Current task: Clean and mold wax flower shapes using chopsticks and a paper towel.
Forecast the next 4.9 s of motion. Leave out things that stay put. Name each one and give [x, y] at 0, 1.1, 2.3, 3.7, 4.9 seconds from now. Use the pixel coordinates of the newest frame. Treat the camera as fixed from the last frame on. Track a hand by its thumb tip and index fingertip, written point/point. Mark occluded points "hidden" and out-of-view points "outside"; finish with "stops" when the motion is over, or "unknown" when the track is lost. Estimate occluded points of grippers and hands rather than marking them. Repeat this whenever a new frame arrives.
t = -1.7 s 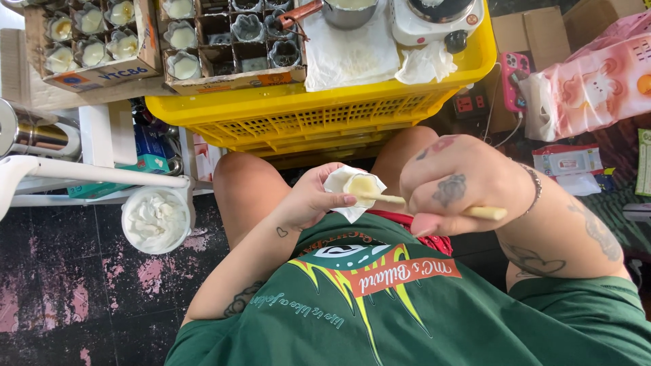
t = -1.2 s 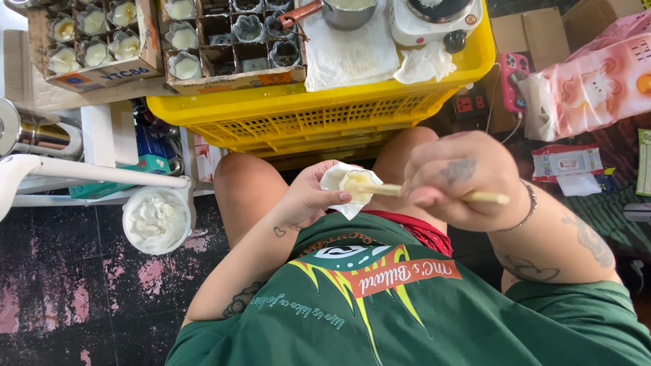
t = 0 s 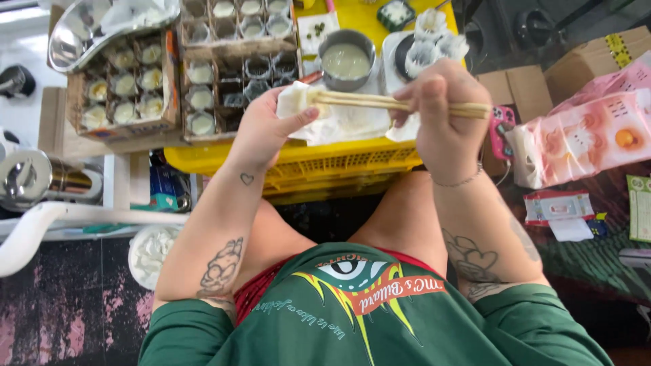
wooden chopsticks: [399, 104] [393, 75] [385, 86] [376, 94] [386, 86]
white folded paper towel: [292, 105] [335, 30] [328, 32] [325, 26] [333, 34]
flower-shaped glass cup with wax: [305, 102] [339, 36] [332, 38] [333, 33] [335, 42]
left hand: [314, 110]/[311, 91] [338, 58]/[346, 18] [332, 61]/[336, 22] [331, 54]/[336, 12] [334, 58]/[341, 21]
right hand: [432, 83]/[412, 111] [411, 88]/[398, 92] [396, 99]/[391, 107] [397, 113]/[384, 124] [410, 91]/[394, 104]

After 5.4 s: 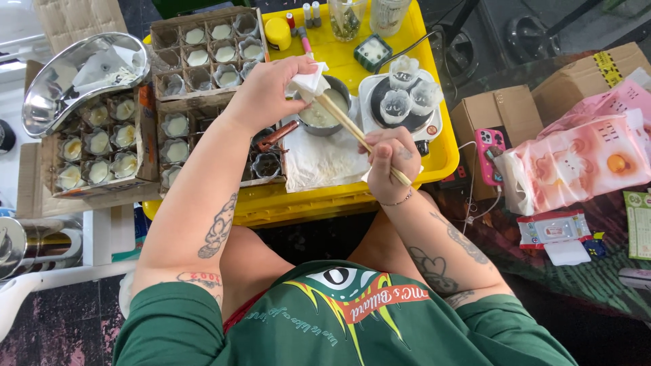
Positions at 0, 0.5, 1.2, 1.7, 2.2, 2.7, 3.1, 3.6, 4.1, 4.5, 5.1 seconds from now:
wooden chopsticks: [363, 139] [372, 130] [377, 120] [375, 118] [376, 130] [377, 126] [378, 127] [382, 131] [380, 134] [380, 134] [368, 133]
right hand: [381, 144]/[370, 153] [397, 138]/[382, 139] [428, 117]/[404, 129] [425, 117]/[400, 128] [409, 130]/[390, 145] [414, 132]/[396, 143] [414, 128]/[396, 140] [424, 132]/[401, 146] [401, 137]/[389, 146] [409, 135]/[394, 148] [378, 131]/[372, 145]

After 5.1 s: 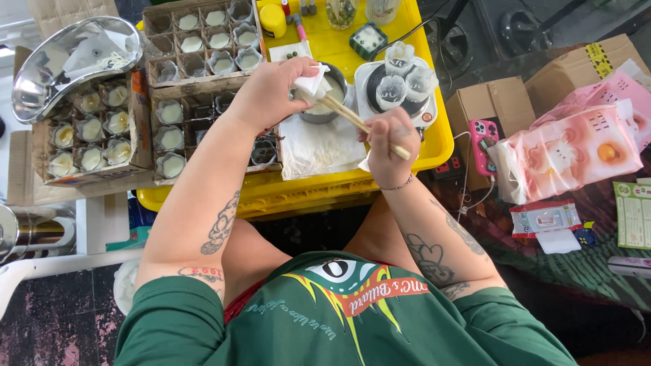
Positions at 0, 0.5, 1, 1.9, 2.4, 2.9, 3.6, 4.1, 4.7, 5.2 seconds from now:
wooden chopsticks: [364, 125] [375, 127] [377, 114] [379, 100] [357, 155] [339, 183] [338, 209] [323, 214] [333, 200] [355, 212]
white folded paper towel: [309, 82] [296, 72] [294, 74] [290, 77] [278, 91] [243, 120] [247, 140] [243, 145] [248, 146] [254, 148]
flower-shaped glass cup with wax: [312, 88] [306, 76] [304, 77] [302, 78] [293, 93] [261, 121] [263, 142] [260, 146] [262, 148] [271, 150]
left hand: [310, 106]/[314, 69] [310, 94]/[298, 57] [308, 98]/[301, 61] [308, 101]/[299, 67] [303, 116]/[285, 75] [268, 148]/[247, 110] [272, 167]/[252, 129] [269, 171]/[247, 133] [274, 171]/[254, 135] [279, 176]/[262, 135]
right hand: [375, 123]/[368, 138] [401, 131]/[388, 143] [420, 104]/[400, 125] [426, 90]/[403, 115] [395, 168]/[377, 171] [363, 212]/[362, 203] [353, 237]/[357, 222] [333, 253]/[345, 230] [349, 211]/[353, 208] [387, 236]/[380, 227]

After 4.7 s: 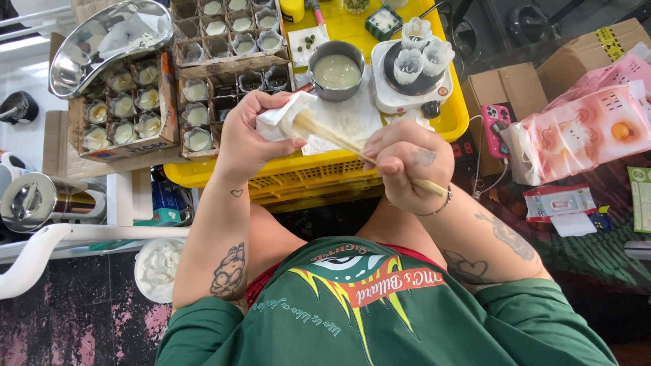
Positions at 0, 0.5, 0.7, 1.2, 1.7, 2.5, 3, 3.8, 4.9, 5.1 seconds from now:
wooden chopsticks: [368, 155] [387, 169] [396, 153] [425, 60] [416, 64] [401, 81] [405, 75] [407, 82] [394, 81] [393, 86]
white folded paper towel: [279, 119] [284, 120] [297, 109] [328, 27] [329, 30] [330, 39] [340, 43] [337, 51] stops
flower-shaped glass cup with wax: [292, 121] [300, 123] [313, 112] [340, 33] [343, 34] [333, 46] [343, 50] [340, 56] [335, 55] [334, 55]
left hand: [302, 143]/[285, 108] [306, 148]/[292, 108] [317, 135]/[305, 99] [341, 57]/[336, 15] [347, 56]/[337, 18] [330, 59]/[332, 25] [338, 66]/[346, 29] [334, 72]/[342, 38] [328, 69]/[337, 38] [328, 70]/[336, 38]
right hand: [387, 159]/[385, 166] [420, 186]/[409, 186] [420, 179]/[436, 173] [490, 59]/[452, 79] [465, 76]/[434, 88] [435, 85]/[413, 105] [431, 67]/[411, 88] [436, 72]/[413, 93] [418, 74]/[402, 92] [420, 76]/[400, 90]

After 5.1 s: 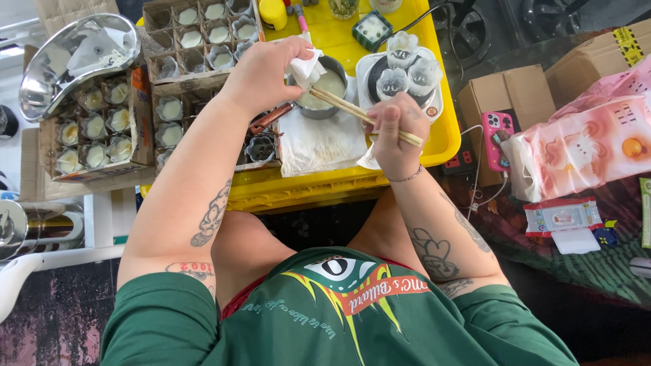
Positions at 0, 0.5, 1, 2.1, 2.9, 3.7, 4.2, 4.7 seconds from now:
white folded paper towel: [306, 67] [305, 68] [306, 71] [272, 86] [276, 205] [301, 241] [304, 241] [284, 227]
flower-shaped glass cup with wax: [306, 73] [306, 74] [307, 77] [288, 84] [276, 190] [311, 240] [331, 241] [403, 70]
left hand: [301, 89]/[307, 55] [301, 88]/[306, 54] [302, 92]/[307, 59] [285, 98]/[283, 64] [257, 198]/[270, 174] [301, 241]/[304, 218] [298, 230]/[309, 217] [283, 220]/[289, 212]
right hand: [393, 106]/[375, 117] [387, 102]/[371, 118] [378, 99]/[365, 113] [377, 94]/[368, 111] [364, 114]/[389, 104] [308, 274]/[303, 225] [323, 275]/[330, 225] [390, 90]/[424, 28]

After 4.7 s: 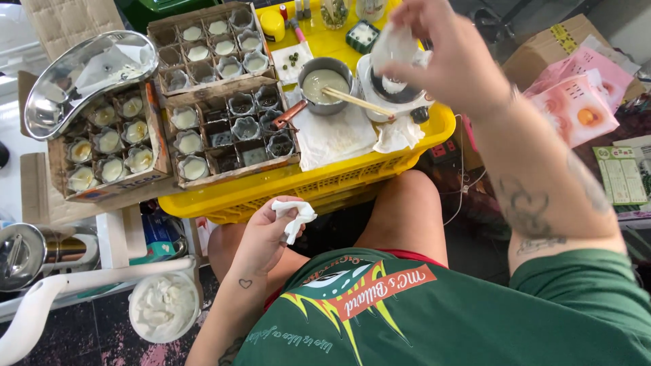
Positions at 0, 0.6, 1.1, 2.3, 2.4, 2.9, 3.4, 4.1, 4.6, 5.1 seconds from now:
white folded paper towel: [295, 218] [290, 216] [290, 212] [293, 212] [293, 212] [310, 193] [324, 141] [325, 164] [316, 171] [314, 153]
flower-shaped glass cup with wax: [395, 53] [373, 44] [377, 50] [379, 53] [379, 52] [368, 37] [331, 109] [330, 120] [352, 92] [343, 131]
left hand: [294, 210]/[298, 203] [286, 208]/[291, 199] [287, 205]/[292, 196] [288, 205]/[294, 194] [289, 205]/[294, 194] [303, 189]/[307, 175] [318, 144]/[311, 117] [320, 170]/[301, 130] [306, 180]/[298, 141] [303, 160]/[298, 125]
right hand: [386, 71]/[409, 17] [371, 67]/[365, 39] [376, 73]/[372, 47] [373, 67]/[372, 45] [372, 67]/[371, 45] [361, 56]/[359, 29] [325, 137]/[306, 99] [320, 140]/[306, 104] [356, 88]/[340, 69] [336, 151]/[321, 114]

